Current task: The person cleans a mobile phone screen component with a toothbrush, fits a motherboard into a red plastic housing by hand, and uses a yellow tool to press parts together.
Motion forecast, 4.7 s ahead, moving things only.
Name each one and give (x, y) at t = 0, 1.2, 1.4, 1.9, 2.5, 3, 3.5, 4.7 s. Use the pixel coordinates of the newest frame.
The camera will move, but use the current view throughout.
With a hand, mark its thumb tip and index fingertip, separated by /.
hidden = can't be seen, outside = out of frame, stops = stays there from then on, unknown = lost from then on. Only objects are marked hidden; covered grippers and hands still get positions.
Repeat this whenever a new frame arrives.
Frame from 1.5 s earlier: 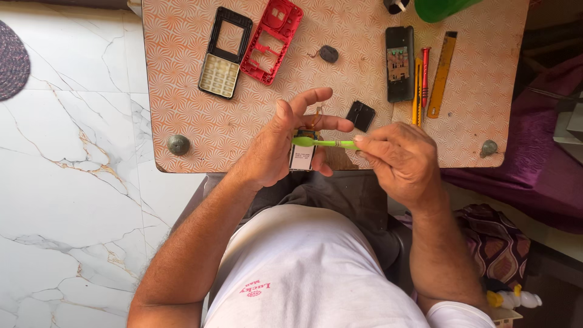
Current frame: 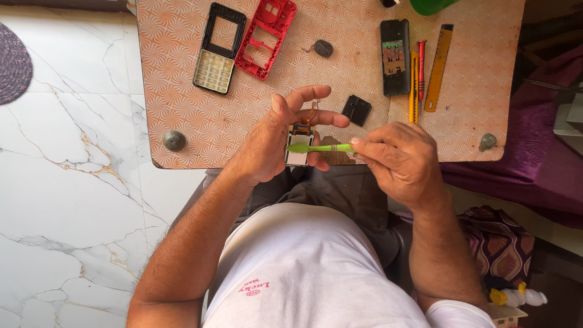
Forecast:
green toothbrush: (339, 148) (363, 33) (354, 23) (357, 30) stops
phone motherboard with screen: (298, 146) (295, 133) (294, 136) (295, 131) (293, 134) (295, 133) (292, 122) (301, 121)
left hand: (273, 86)/(334, 82) (240, 69)/(326, 70) (239, 69)/(320, 73) (239, 75)/(313, 72) (246, 68)/(319, 65) (248, 76)/(317, 75) (249, 75)/(318, 73) (280, 102)/(300, 64)
right hand: (357, 152)/(354, 144) (372, 48)/(378, 41) (360, 38)/(369, 36) (311, 152)/(317, 133) (304, 152)/(300, 131) (311, 135)/(313, 124) (311, 105)/(321, 81) (315, 123)/(324, 108)

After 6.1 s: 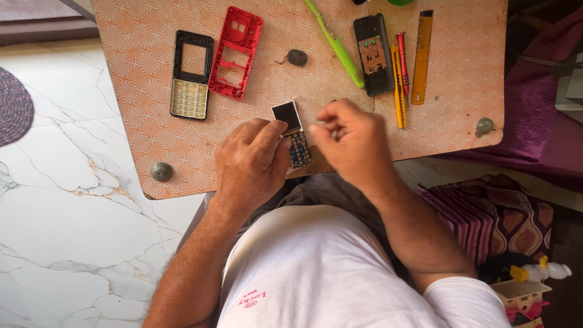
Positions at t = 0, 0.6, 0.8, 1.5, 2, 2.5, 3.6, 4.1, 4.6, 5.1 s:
green toothbrush: (332, 38) (332, 38) (332, 38) (332, 38) (322, 38) (321, 49) (317, 124) (318, 127) (306, 148) (308, 141)
small black square screen component: (335, 117) (335, 117) (335, 117) (337, 116) (280, 132) (258, 128) (261, 115) (267, 115) (256, 108) (251, 109)
left hand: (287, 139)/(283, 126) (250, 133)/(250, 125) (252, 130)/(252, 126) (267, 133)/(263, 123) (273, 125)/(263, 127) (242, 135)/(246, 129) (274, 129)/(261, 116) (259, 116)/(263, 113) (248, 117)/(248, 111) (246, 118)/(241, 97)
right hand: (314, 126)/(320, 118) (360, 119)/(371, 107) (339, 131)/(356, 100) (339, 128)/(348, 107) (338, 78)/(348, 67) (336, 65)/(346, 58) (337, 138)/(327, 128) (332, 141)/(329, 132) (322, 163)/(320, 153) (324, 155)/(318, 146)

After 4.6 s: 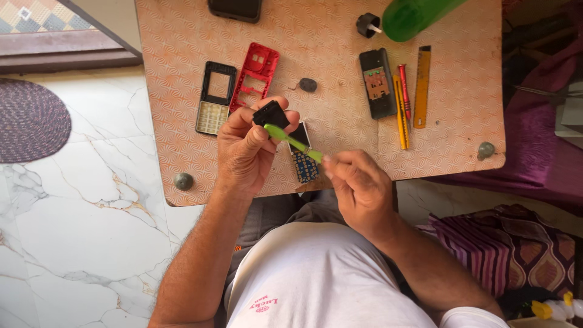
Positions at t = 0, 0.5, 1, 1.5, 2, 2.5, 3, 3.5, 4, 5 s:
green toothbrush: (315, 156) (317, 149) (335, 117) (307, 129) (297, 138) (325, 119) (303, 143) (303, 144) (312, 139) (354, 104)
small black square screen component: (271, 117) (268, 117) (281, 123) (284, 119) (291, 114) (275, 117) (275, 116) (274, 111) (273, 109) (353, 128)
left hand: (265, 124)/(264, 120) (262, 124)/(259, 108) (271, 119)/(269, 113) (295, 126)/(287, 101) (300, 125)/(289, 98) (261, 121)/(275, 91) (261, 122)/(275, 88) (260, 120)/(272, 86) (261, 118)/(267, 90) (348, 141)/(347, 114)
right hand: (329, 169)/(327, 159) (332, 163)/(326, 153) (324, 144)/(334, 125) (300, 129)/(310, 123) (296, 132)/(309, 129) (326, 134)/(320, 110) (319, 159)/(312, 138) (319, 159)/(311, 140) (330, 160)/(325, 135) (360, 122)/(363, 103)

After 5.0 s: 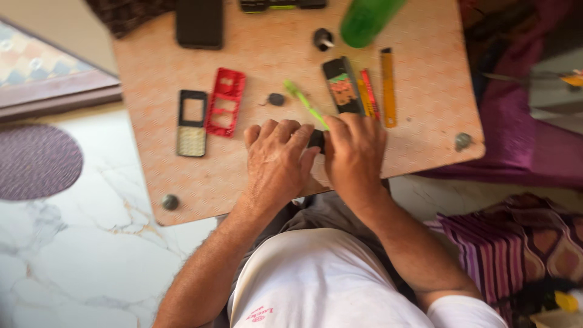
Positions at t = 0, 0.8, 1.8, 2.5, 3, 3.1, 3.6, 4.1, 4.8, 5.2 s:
phone motherboard with screen: (276, 169) (276, 169) (276, 169) (275, 170) (279, 166) (281, 164) (295, 160) (284, 163) (294, 156) (287, 162)
small black square screen component: (316, 140) (304, 153) (304, 153) (304, 153) hidden hidden hidden hidden hidden hidden
red plastic phone housing: (225, 102) (233, 95) (230, 160) (229, 165) (237, 162) (239, 159) (242, 146) (233, 150) (221, 156) (221, 156)
left hand: (316, 152)/(312, 127) (243, 111)/(215, 78) (230, 147)/(233, 129) (223, 158)/(227, 142) (228, 150)/(236, 137) (234, 143)/(240, 133) (245, 141)/(218, 121) (279, 168)/(276, 144) (250, 167)/(246, 156) (283, 168)/(288, 154)
right hand: (326, 133)/(324, 116) (303, 140)/(307, 135) (307, 133)/(314, 130) (264, 186)/(276, 151) (274, 176)/(278, 147) (277, 173)/(281, 148) (290, 170)/(298, 147) (276, 169)/(293, 153) (288, 167)/(301, 146) (277, 173)/(291, 152)

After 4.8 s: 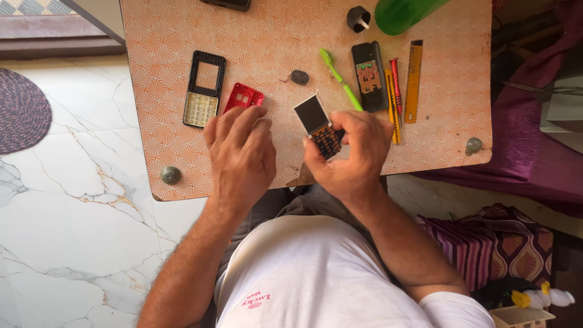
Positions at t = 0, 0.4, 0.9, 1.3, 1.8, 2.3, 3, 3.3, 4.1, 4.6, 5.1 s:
phone motherboard with screen: (318, 128) (308, 134) (306, 145) (308, 149) (306, 152) (305, 150) (302, 150) (297, 150) (299, 150) (302, 150) (303, 149)
left hand: (267, 135)/(266, 121) (302, 140)/(307, 126) (301, 146)/(294, 119) (302, 149)/(296, 121) (302, 152)/(295, 122) (301, 150)/(296, 120) (301, 148)/(294, 117) (295, 148)/(289, 118) (298, 148)/(292, 118) (300, 150)/(292, 119) (299, 145)/(290, 117)
right hand: (308, 139)/(332, 116) (297, 144)/(321, 121) (306, 145)/(303, 123) (308, 141)/(306, 131) (294, 132)/(309, 141) (294, 131)/(304, 139) (332, 98)/(316, 125) (322, 125)/(317, 135) (311, 113)/(309, 121) (308, 118)/(310, 117) (315, 143)/(312, 142)

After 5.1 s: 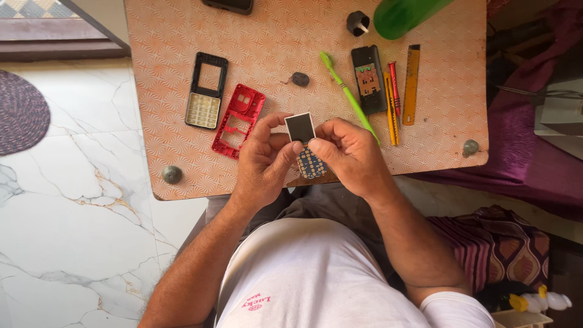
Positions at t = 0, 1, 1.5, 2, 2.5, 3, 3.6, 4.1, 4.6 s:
phone motherboard with screen: (305, 145) (299, 153) (282, 159) (267, 164) stops
red plastic phone housing: (239, 121) (239, 121) (240, 114) (243, 129) (241, 130) (240, 134) (240, 135) (244, 136) (245, 146)
small black oval speaker with wires: (300, 79) (300, 79) (300, 79) (293, 79) (302, 99) (301, 112) (285, 131) (286, 136) (288, 125)
left hand: (299, 145)/(291, 117) (248, 128)/(229, 103) (246, 127)/(230, 109) (258, 121)/(257, 104) (253, 126)/(255, 92) (256, 132)/(260, 102) (271, 141)/(258, 96) (274, 138)/(263, 104) (230, 120)/(276, 122)
right hand: (315, 143)/(311, 142) (309, 141)/(313, 142) (308, 139)/(315, 136) (291, 85)/(293, 65) (298, 105)/(298, 98) (303, 116)/(302, 109) (284, 143)/(284, 122) (282, 144)/(281, 130) (288, 135)/(288, 119)

